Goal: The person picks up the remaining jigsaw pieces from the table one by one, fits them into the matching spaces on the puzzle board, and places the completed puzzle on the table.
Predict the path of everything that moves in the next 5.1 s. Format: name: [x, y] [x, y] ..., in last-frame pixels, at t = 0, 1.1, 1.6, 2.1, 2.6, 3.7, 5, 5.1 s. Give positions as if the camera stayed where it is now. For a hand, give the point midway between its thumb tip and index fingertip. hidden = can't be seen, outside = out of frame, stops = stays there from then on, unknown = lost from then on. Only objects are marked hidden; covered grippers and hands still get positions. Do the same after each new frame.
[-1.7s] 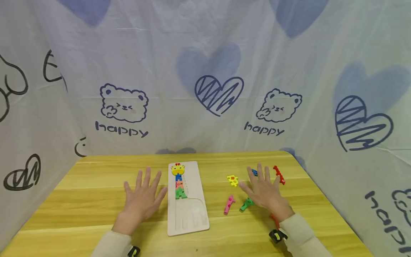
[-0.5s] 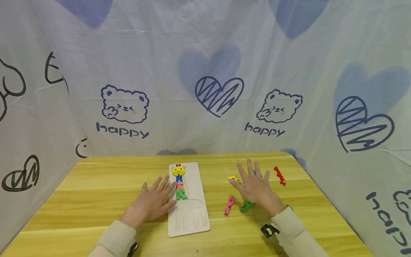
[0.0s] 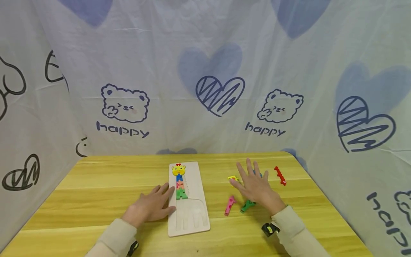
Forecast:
long red puzzle piece: [280, 176] [280, 176] [280, 176] [280, 176] [278, 177] [269, 173] [229, 174] [228, 175]
right hand: [231, 168] [260, 168] [269, 172] [272, 174] [270, 175] [262, 172] [224, 173] [222, 173]

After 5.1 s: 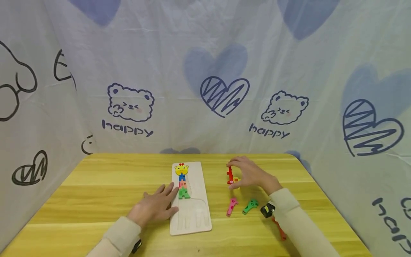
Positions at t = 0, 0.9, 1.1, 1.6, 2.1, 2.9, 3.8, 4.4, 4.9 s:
long red puzzle piece: [231, 176] [215, 178] [213, 178] [206, 180] [202, 182] [198, 184] [192, 185] [188, 186] [188, 185]
right hand: [225, 174] [211, 177] [208, 177] [202, 179] [199, 180] [194, 183] [188, 183] [185, 185] [185, 184]

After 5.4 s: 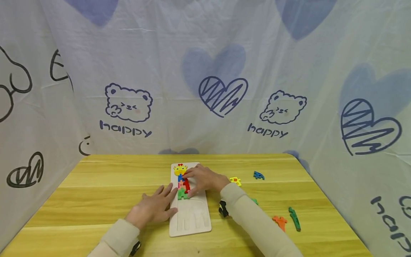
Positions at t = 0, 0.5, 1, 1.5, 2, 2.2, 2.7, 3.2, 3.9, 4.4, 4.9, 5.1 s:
yellow spotted puzzle piece: [236, 181] [236, 181] [236, 181] [236, 181] [236, 181] [236, 181] [236, 181] [235, 182] [234, 181] [231, 182] [224, 179] [221, 178]
right hand: [184, 184] [184, 185] [184, 184] [190, 181] [211, 179] [218, 179] [230, 181] [229, 181] [228, 180] [227, 180] [221, 178] [219, 178]

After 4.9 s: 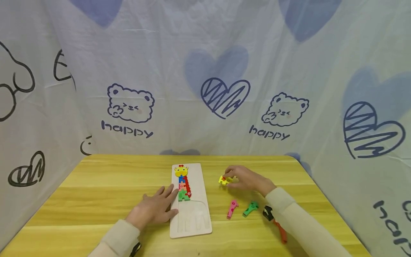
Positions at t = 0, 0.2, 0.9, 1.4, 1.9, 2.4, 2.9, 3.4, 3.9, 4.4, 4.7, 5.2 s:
yellow spotted puzzle piece: [225, 181] [222, 180] [213, 181] [207, 184] [201, 189] [194, 194] [189, 199] [187, 200] [187, 202] [185, 203] stops
right hand: [222, 180] [220, 179] [211, 180] [205, 183] [199, 188] [193, 192] [188, 196] [186, 198] [186, 200] [184, 201] stops

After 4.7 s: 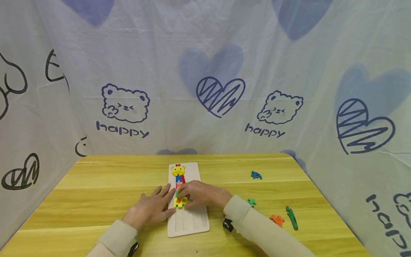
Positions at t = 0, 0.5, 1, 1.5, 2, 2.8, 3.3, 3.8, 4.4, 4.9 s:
right hand: [180, 200] [180, 201] [179, 201] [181, 201] [182, 201] [182, 202] [182, 201] [183, 202] [193, 190] [215, 180]

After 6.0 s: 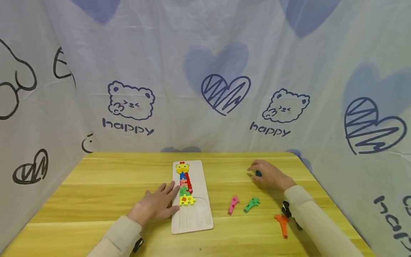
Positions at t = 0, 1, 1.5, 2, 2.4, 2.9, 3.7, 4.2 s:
small blue puzzle piece: [259, 173] [260, 174] [260, 174] [257, 174] [249, 172] [239, 172] [228, 175] [222, 180]
right hand: [246, 172] [251, 173] [252, 173] [250, 172] [243, 170] [234, 171] [223, 174] [218, 180]

